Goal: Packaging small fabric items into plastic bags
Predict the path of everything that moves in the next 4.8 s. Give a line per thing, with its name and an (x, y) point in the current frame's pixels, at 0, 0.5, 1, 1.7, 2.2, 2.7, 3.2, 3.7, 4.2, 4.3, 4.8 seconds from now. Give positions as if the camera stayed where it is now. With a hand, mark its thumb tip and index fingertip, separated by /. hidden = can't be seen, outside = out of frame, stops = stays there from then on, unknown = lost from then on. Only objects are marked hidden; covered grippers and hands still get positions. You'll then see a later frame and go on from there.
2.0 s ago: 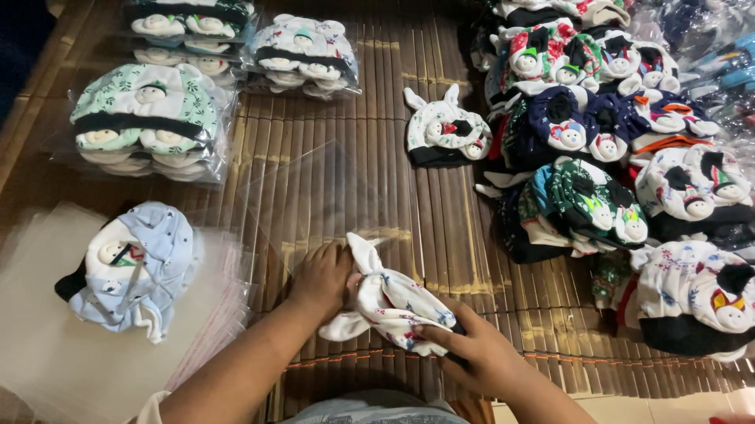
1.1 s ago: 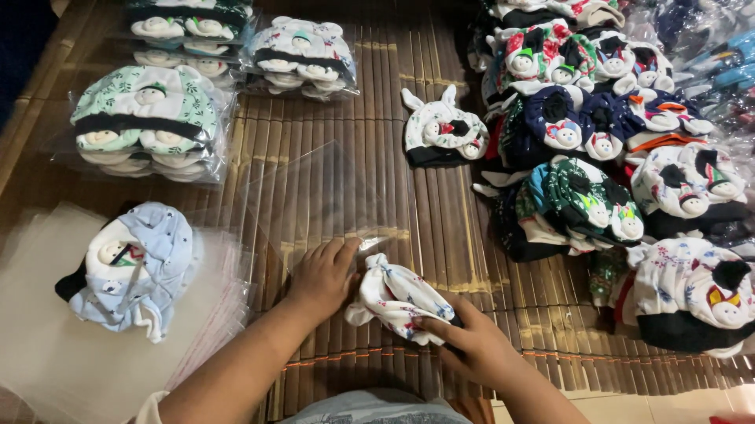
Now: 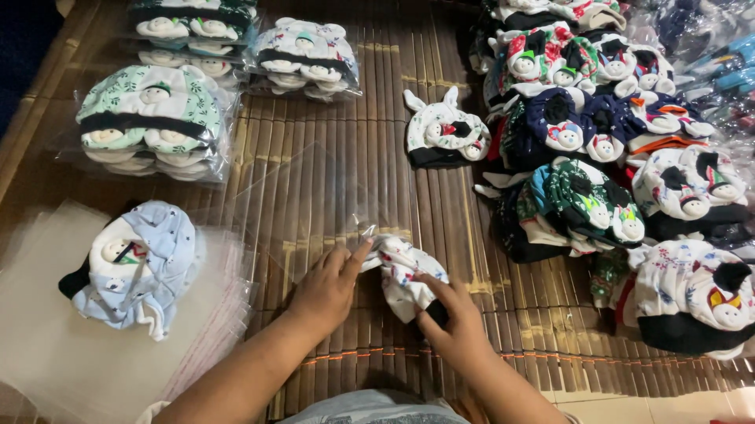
white floral baby hat set with orange-eared bunny: (407, 277) (380, 280) (398, 259) (373, 225) (372, 222) (383, 234) (391, 239) (382, 231) (376, 212) (375, 209) (372, 205)
clear plastic bag: (319, 214) (329, 212) (333, 210) (345, 212) (358, 216) (378, 234) (381, 233) (375, 229) stops
left hand: (350, 276)/(369, 242) (364, 269)/(369, 241) (386, 272)/(391, 237) (408, 270)/(414, 237) (417, 285)/(425, 249) (414, 291)/(422, 255) (417, 310)/(435, 277) (417, 308)/(433, 279) stops
right hand: (423, 316)/(417, 279) (404, 334)/(405, 285) (411, 305)/(432, 265) (400, 276)/(406, 273) (400, 269)/(412, 235) (419, 298)/(419, 274) (401, 321)/(399, 288) (377, 289)/(367, 256) (360, 258)/(356, 230) (358, 254)/(355, 225) (354, 254)/(352, 227)

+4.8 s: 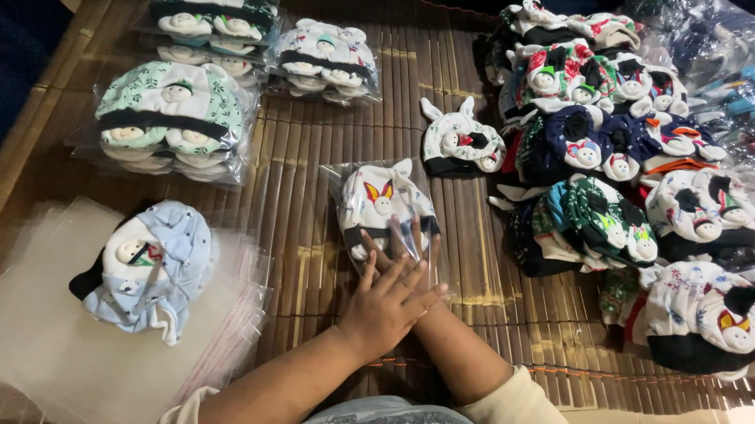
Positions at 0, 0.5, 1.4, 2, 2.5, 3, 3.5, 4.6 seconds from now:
clear plastic bag: (385, 228) (384, 229) (377, 231) (379, 244) stops
left hand: (423, 311)/(444, 285) (422, 319)/(428, 270) (327, 226)/(313, 202) (346, 211)/(345, 179) (374, 223)/(374, 182) (373, 222)/(372, 183) (373, 221)/(369, 186) (351, 274)/(362, 215)
right hand: (363, 258)/(362, 230) (387, 304)/(379, 264) (430, 228)/(432, 229) (429, 210)/(435, 205) (382, 218)/(384, 184) (380, 219)/(378, 186) (380, 217)/(376, 187) (400, 276)/(398, 219)

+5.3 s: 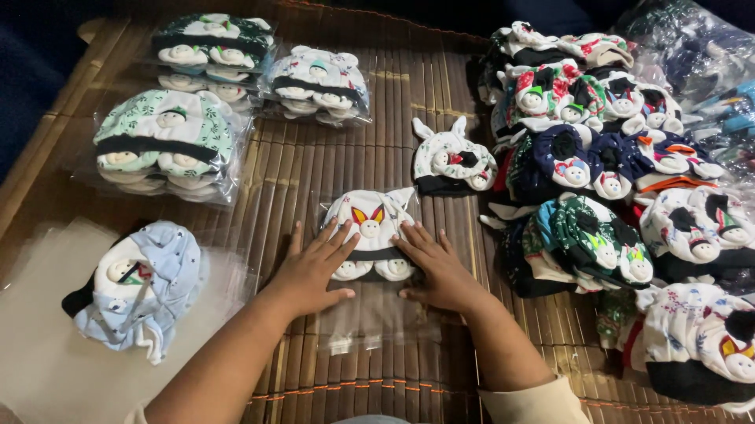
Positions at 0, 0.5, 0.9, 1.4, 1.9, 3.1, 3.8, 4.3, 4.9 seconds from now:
left hand: (350, 297)/(357, 237) (371, 232)/(363, 196) (375, 239)/(364, 201) (376, 239)/(362, 204) (370, 234)/(351, 198) (307, 273)/(303, 267) (314, 285)/(315, 283) (314, 281)/(310, 276) (313, 285)/(304, 267)
right hand: (401, 297)/(394, 237) (375, 232)/(376, 197) (371, 235)/(371, 202) (368, 237)/(371, 203) (373, 238)/(382, 201) (430, 270)/(432, 268) (431, 276)/(433, 278) (429, 288)/(428, 287) (429, 288)/(428, 286)

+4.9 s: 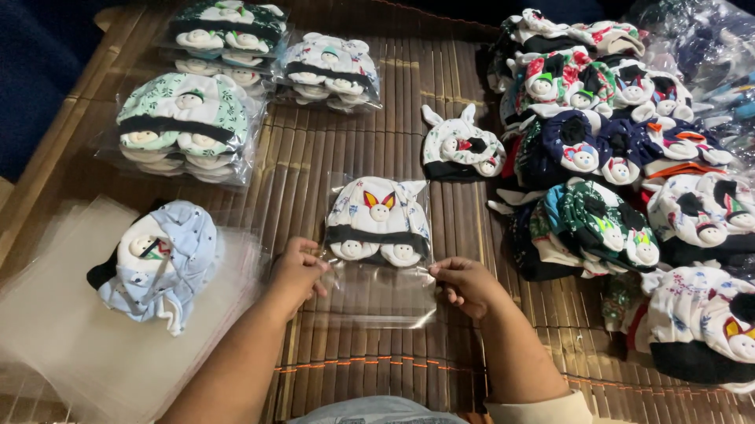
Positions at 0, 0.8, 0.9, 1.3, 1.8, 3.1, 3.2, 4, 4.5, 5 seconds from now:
clear plastic bag: (377, 249) (383, 227) (382, 228) (380, 225) (375, 224) (366, 226) stops
left hand: (323, 267)/(314, 250) (320, 259)/(315, 239) (320, 260)/(316, 240) (319, 267)/(321, 252) (314, 262)/(310, 247) (305, 245)/(301, 233) (304, 244)/(301, 232) (318, 229)/(315, 210) (372, 218)/(356, 185) (372, 219)/(369, 188)
right hand: (436, 272)/(436, 270) (451, 266)/(452, 263) (448, 268)/(450, 265) (435, 281)/(433, 272) (431, 269)/(433, 267) (430, 273)/(420, 257) (430, 276)/(418, 260) (427, 251)/(422, 234) (373, 220)/(380, 190) (372, 222)/(374, 191)

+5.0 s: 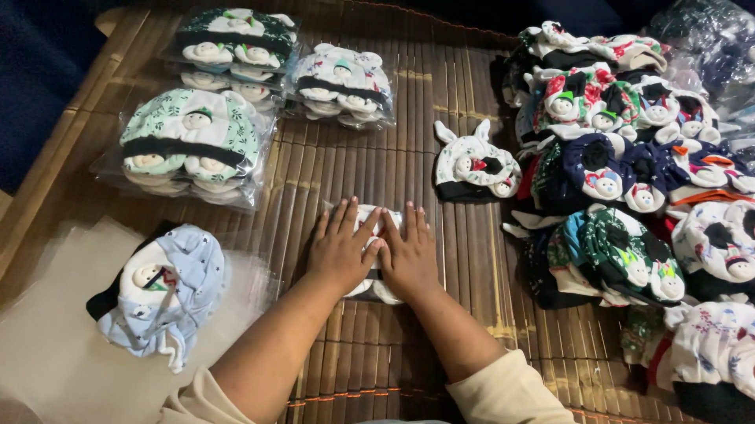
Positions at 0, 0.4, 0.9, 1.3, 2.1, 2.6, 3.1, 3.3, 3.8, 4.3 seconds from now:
white floral baby hat set with orange-eared bunny: (375, 250) (375, 250) (376, 250) (374, 250) (373, 257) (369, 254) (370, 250) (367, 247) (375, 260) (393, 239)
clear plastic bag: (375, 251) (375, 250) (376, 250) (374, 250) (373, 257) (369, 254) (370, 250) (367, 247) (375, 260) (393, 239)
left hand: (380, 242)/(378, 210) (378, 242)/(377, 212) (378, 241)/(374, 212) (377, 242)/(374, 214) (357, 233)/(346, 199) (325, 221)/(328, 203) (311, 245)/(289, 239) (313, 250)/(309, 260) (345, 258)/(340, 252) (354, 241)/(353, 223)
right hand: (380, 244)/(383, 212) (379, 244)/(382, 213) (379, 242)/(382, 214) (379, 244)/(383, 215) (389, 240)/(401, 209) (359, 321)/(360, 261) (375, 292)/(366, 263) (375, 286)/(368, 258) (376, 313)/(369, 286) (460, 245)/(441, 236)

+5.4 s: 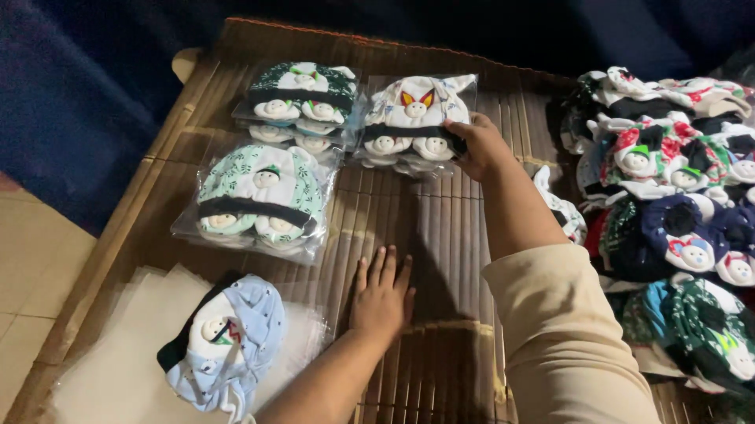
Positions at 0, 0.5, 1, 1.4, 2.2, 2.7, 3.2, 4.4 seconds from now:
white floral baby hat set with orange-eared bunny: (415, 118) (408, 120) (403, 122) (408, 135) stops
clear plastic bag: (415, 118) (408, 120) (403, 122) (408, 135) stops
white bunny-eared baby hat with black brim: (559, 214) (559, 214) (559, 214) (559, 214) (526, 220) (459, 275) (450, 317) (440, 316)
small white baby bootie: (573, 225) (573, 225) (573, 225) (573, 225) (556, 230) (486, 283) (478, 326) (513, 322)
left hand: (414, 290)/(410, 259) (412, 295)/(406, 258) (409, 293)/(406, 259) (409, 295)/(407, 262) (401, 296)/(402, 266) (393, 289)/(400, 257) (416, 320)/(419, 290) (372, 274)/(374, 263)
right hand: (442, 117)/(455, 117) (440, 124)/(467, 105) (392, 163)/(398, 134) (456, 229)/(451, 181) (528, 249)/(511, 223) (455, 296)/(445, 261) (436, 358)/(441, 315) (527, 333)/(519, 310)

